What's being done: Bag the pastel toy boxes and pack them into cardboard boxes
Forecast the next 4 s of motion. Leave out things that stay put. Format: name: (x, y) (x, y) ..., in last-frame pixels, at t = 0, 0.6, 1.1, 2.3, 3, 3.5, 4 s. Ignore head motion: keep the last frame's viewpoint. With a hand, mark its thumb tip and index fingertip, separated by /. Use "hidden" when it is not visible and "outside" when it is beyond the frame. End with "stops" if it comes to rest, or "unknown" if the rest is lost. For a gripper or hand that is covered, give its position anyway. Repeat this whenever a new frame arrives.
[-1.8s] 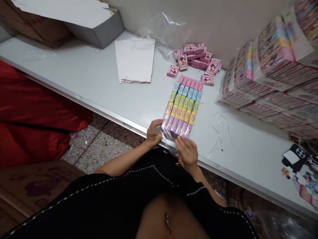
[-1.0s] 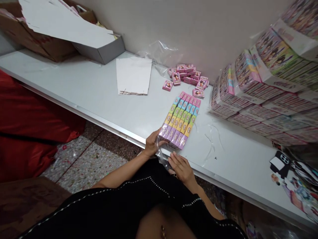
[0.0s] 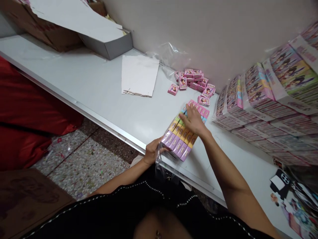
pack of pastel toy boxes in clear plastic bag: (184, 131) (188, 126) (178, 112) (184, 125) (182, 125) (188, 126) (183, 125)
left hand: (168, 148)/(166, 137) (166, 137)/(161, 127) unknown
right hand: (177, 118)/(182, 107) (168, 153)/(166, 138) (183, 144)/(182, 128) (193, 154)/(194, 147) (178, 149)/(181, 144) (184, 152)/(180, 148) (181, 150)/(179, 146)

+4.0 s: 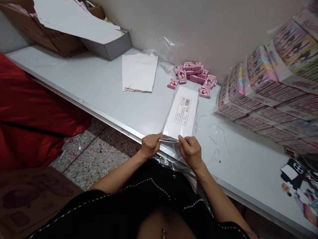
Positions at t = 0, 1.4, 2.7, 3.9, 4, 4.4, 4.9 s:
pack of pastel toy boxes in clear plastic bag: (181, 114) (183, 114) (186, 119) (185, 115) (185, 115) (184, 112) (184, 111)
left hand: (160, 138)/(164, 132) (177, 136)/(182, 132) (172, 141)/(177, 141) (184, 135)/(189, 128) (184, 135)/(189, 128) (180, 135)/(190, 127) (157, 122)/(157, 122)
right hand: (180, 140)/(178, 135) (186, 139)/(184, 133) (183, 144)/(179, 145) (178, 160)/(173, 155) (181, 155)/(176, 152) (186, 134)/(184, 134) (185, 132)/(185, 134)

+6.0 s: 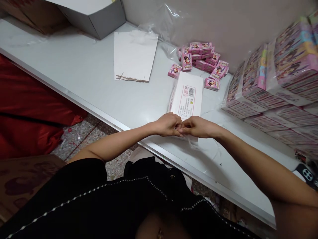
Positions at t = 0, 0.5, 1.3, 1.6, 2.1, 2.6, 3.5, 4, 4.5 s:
pack of pastel toy boxes in clear plastic bag: (187, 102) (186, 102) (189, 108) (189, 109) (190, 106) (189, 106) (181, 104) stops
left hand: (183, 136)/(176, 130) (182, 138)/(176, 130) (183, 137)/(176, 131) (182, 137)/(175, 130) (187, 133)/(176, 129) (187, 132)/(176, 129) (162, 129)/(161, 128) (154, 123)/(154, 123) unknown
right hand: (180, 131)/(185, 135) (182, 131)/(185, 134) (199, 153)/(205, 150) (205, 152)/(203, 151) (203, 134)/(200, 136) (197, 130)/(199, 138) (187, 114)/(189, 107) stops

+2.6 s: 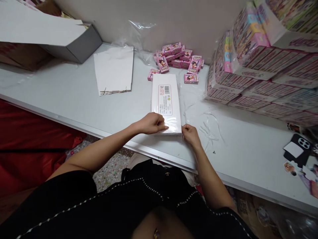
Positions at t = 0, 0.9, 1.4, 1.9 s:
pack of pastel toy boxes in clear plastic bag: (166, 104) (157, 104) (160, 104) (160, 104)
left hand: (168, 128)/(157, 128) (142, 131)/(142, 130) (135, 127)/(138, 127) unknown
right hand: (181, 125)/(185, 132) (166, 112)/(168, 105) stops

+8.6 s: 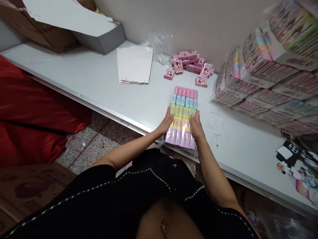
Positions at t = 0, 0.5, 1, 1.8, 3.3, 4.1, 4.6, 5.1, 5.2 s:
pack of pastel toy boxes in clear plastic bag: (183, 117) (184, 118) (184, 119) (183, 121) (193, 118) (198, 116) (194, 118) stops
left hand: (172, 110)/(168, 104) (170, 131)/(168, 118) (167, 133)/(169, 122) (161, 149)/(164, 142) (180, 140)/(178, 141) (185, 116)/(203, 106) (183, 122)/(199, 108) (181, 119)/(198, 103) (181, 119)/(198, 102)
right hand: (193, 112)/(199, 109) (202, 134)/(195, 124) unknown

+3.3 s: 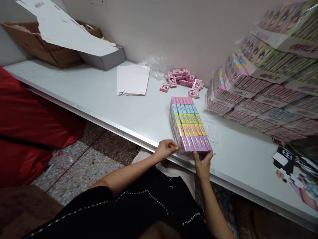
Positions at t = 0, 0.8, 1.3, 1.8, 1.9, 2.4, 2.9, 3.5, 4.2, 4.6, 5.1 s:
left hand: (177, 148)/(175, 149) (181, 124)/(198, 114) (179, 130)/(194, 115) (177, 127)/(192, 111) (178, 127)/(192, 111) (180, 129)/(194, 116) (182, 121)/(182, 114) (175, 130)/(176, 131) (171, 117)/(174, 118) (161, 113)/(162, 117) (164, 115)/(166, 116)
right hand: (193, 151)/(207, 145) (200, 149)/(219, 145) (196, 119)/(198, 117) (182, 131)/(195, 115) (182, 131)/(194, 115) (184, 130)/(193, 115) stops

